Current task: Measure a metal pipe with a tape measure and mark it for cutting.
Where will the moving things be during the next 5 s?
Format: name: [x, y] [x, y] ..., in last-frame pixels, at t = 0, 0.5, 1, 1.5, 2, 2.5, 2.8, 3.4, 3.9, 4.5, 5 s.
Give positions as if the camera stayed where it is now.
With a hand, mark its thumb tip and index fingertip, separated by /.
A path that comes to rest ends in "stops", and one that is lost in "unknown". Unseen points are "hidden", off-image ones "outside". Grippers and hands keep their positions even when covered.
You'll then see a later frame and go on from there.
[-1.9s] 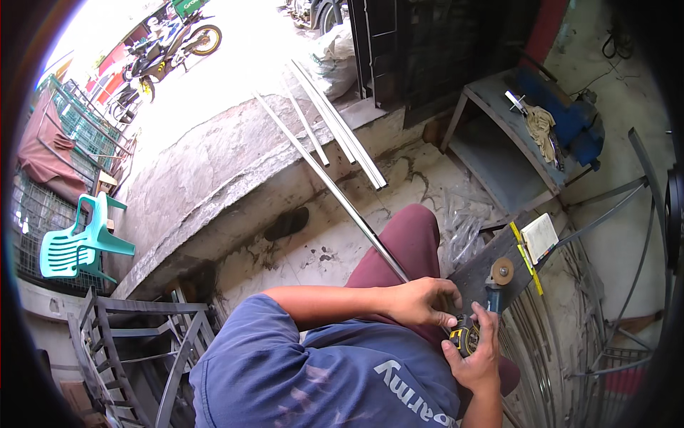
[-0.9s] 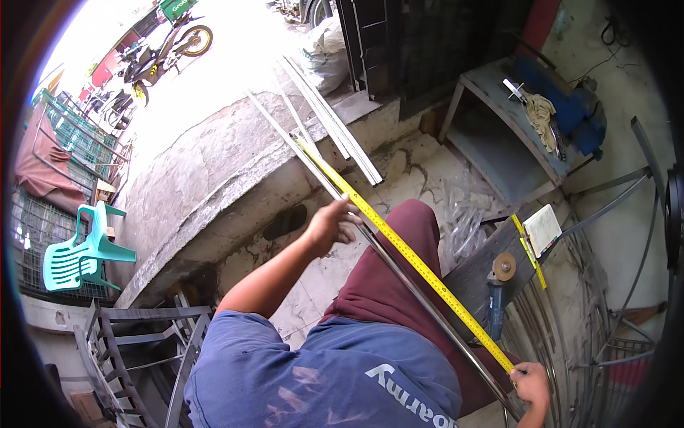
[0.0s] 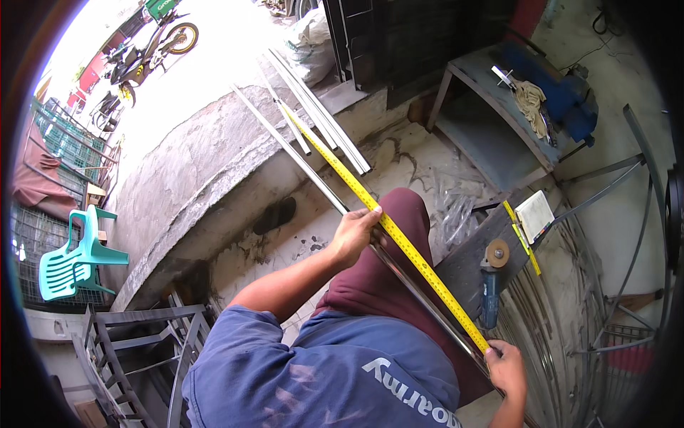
yellow tape measure: [393, 231] [381, 245] [384, 240] [407, 222] [427, 222] [423, 201] [416, 201] [404, 207] [422, 251] [414, 261] [411, 260]
long shiny metal pipe: [389, 262] [387, 261] [387, 259] [382, 243] [407, 264] [397, 246] [394, 247] [394, 251] [433, 299] [425, 293] [411, 293]
left hand: [374, 202]/[382, 215] [293, 152]/[301, 158] [299, 157]/[306, 161] [384, 230]/[388, 236] [412, 222]/[419, 233] [312, 119]/[320, 129] [312, 135]/[323, 144] [326, 153]/[330, 157] [328, 143]/[314, 134] [330, 132]/[334, 137] [294, 119]/[282, 131]
right hand: [490, 351]/[492, 345] [510, 372]/[510, 369] [503, 369]/[504, 366] [519, 367]/[520, 365] [517, 363]/[518, 361] [501, 360]/[502, 357] [496, 355]/[497, 353] [493, 355]/[495, 353] [488, 352]/[487, 351] [484, 362]/[485, 360] [495, 366]/[494, 364]

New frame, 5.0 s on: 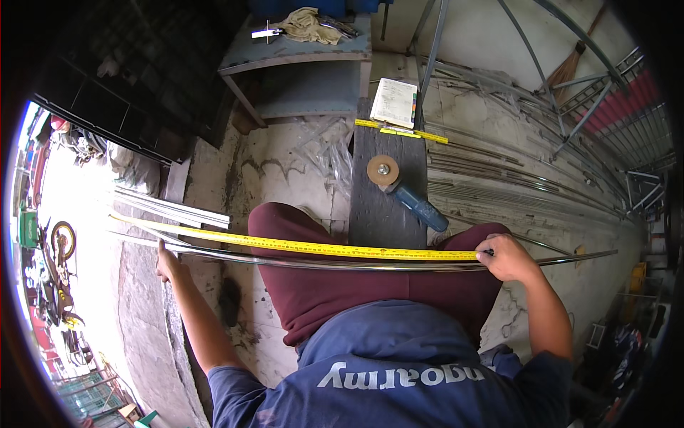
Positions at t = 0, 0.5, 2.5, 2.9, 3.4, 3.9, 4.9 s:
yellow tape measure: [321, 249] [312, 250] [323, 258] [324, 256] [325, 257] [325, 256] [325, 190]
long shiny metal pipe: [353, 266] [346, 265] [346, 271] [345, 269] [346, 269] [347, 268] [389, 269]
left hand: [160, 236]/[165, 249] [174, 234]/[180, 232] [184, 236]/[191, 233] [184, 235]/[192, 234] [184, 235]/[192, 235] [184, 235]/[192, 235] [262, 203]/[251, 174]
right hand: [480, 255]/[478, 253] [466, 255]/[464, 254] [463, 262]/[461, 258] [461, 262]/[460, 258] [461, 263]/[460, 259] [460, 263]/[459, 259] [438, 211]/[448, 214]

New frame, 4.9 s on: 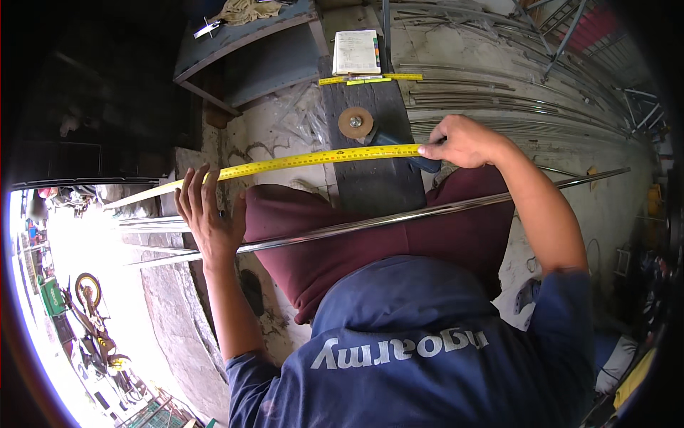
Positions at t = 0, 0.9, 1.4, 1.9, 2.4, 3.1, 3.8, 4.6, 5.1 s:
yellow tape measure: [299, 160] [287, 133] [316, 137] [326, 107] [344, 91] [371, 91] [369, 84] [381, 84] [379, 86]
left hand: [238, 192]/[217, 169] [387, 138]/[389, 141] [349, 112]/[353, 106] [361, 92]/[363, 88] [357, 96]/[361, 89] [358, 100]/[359, 94] stops
right hand: [422, 154]/[437, 154] [410, 131]/[412, 131] [413, 128]/[415, 130] [419, 99]/[423, 101] [439, 76]/[441, 70] [433, 82]/[433, 71] [436, 81]/[434, 70] [424, 85]/[422, 72] [421, 86]/[418, 74]

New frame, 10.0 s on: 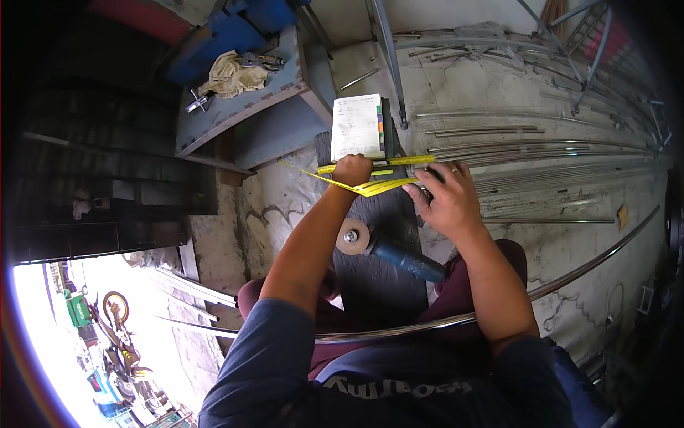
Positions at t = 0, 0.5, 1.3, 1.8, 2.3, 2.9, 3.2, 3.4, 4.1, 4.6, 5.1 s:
yellow tape measure: [370, 189] [363, 179] [361, 202] [354, 207] [360, 208] [360, 209] [358, 208] [358, 208] [392, 213] [386, 191] [313, 277]
left hand: [365, 170]/[361, 170] [353, 193]/[340, 164] [345, 287]/[337, 257] [431, 331]/[428, 267] [460, 330]/[487, 276] [466, 323]/[491, 271] [462, 321]/[487, 271] [467, 321]/[491, 266] [338, 307]/[328, 285] [303, 317]/[300, 309] [264, 306]/[286, 285]
right hand: [417, 184]/[420, 172] [433, 187]/[440, 190] [428, 188]/[431, 191] [431, 201]/[433, 200] [424, 208]/[426, 208] [424, 207]/[425, 211] [423, 211]/[425, 210] [418, 216]/[426, 215] [461, 218]/[457, 207] [509, 183]/[503, 175] [475, 290]/[477, 280]

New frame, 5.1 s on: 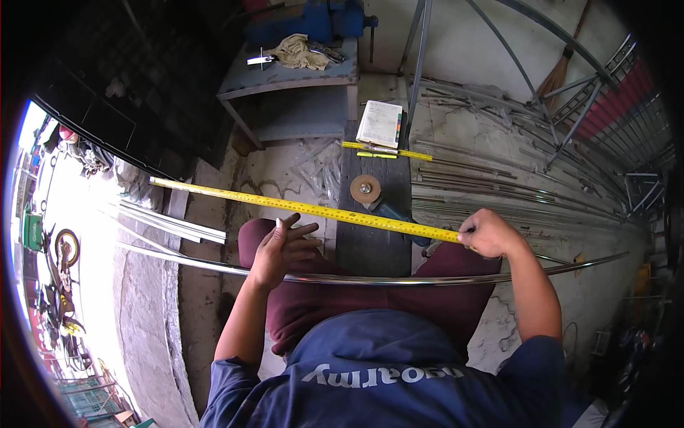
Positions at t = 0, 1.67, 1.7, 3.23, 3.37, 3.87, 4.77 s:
yellow tape measure: [326, 213] [309, 270] [310, 270] [280, 227] [267, 224] [273, 252] [272, 248]
long shiny metal pipe: [363, 281] [338, 280] [339, 280] [308, 257] [304, 253] [314, 250] [319, 251]
left hand: [280, 220]/[298, 217] [167, 246]/[172, 247] [169, 246]/[174, 247] [190, 262]/[212, 249] [183, 253]/[205, 239] [170, 244]/[178, 238] [168, 239]/[175, 233]
right hand: [462, 238]/[461, 235] [463, 274]/[461, 271] [461, 275]/[459, 273] [427, 252]/[429, 249] [409, 246]/[413, 242] [456, 248]/[457, 243] [473, 248]/[473, 241]

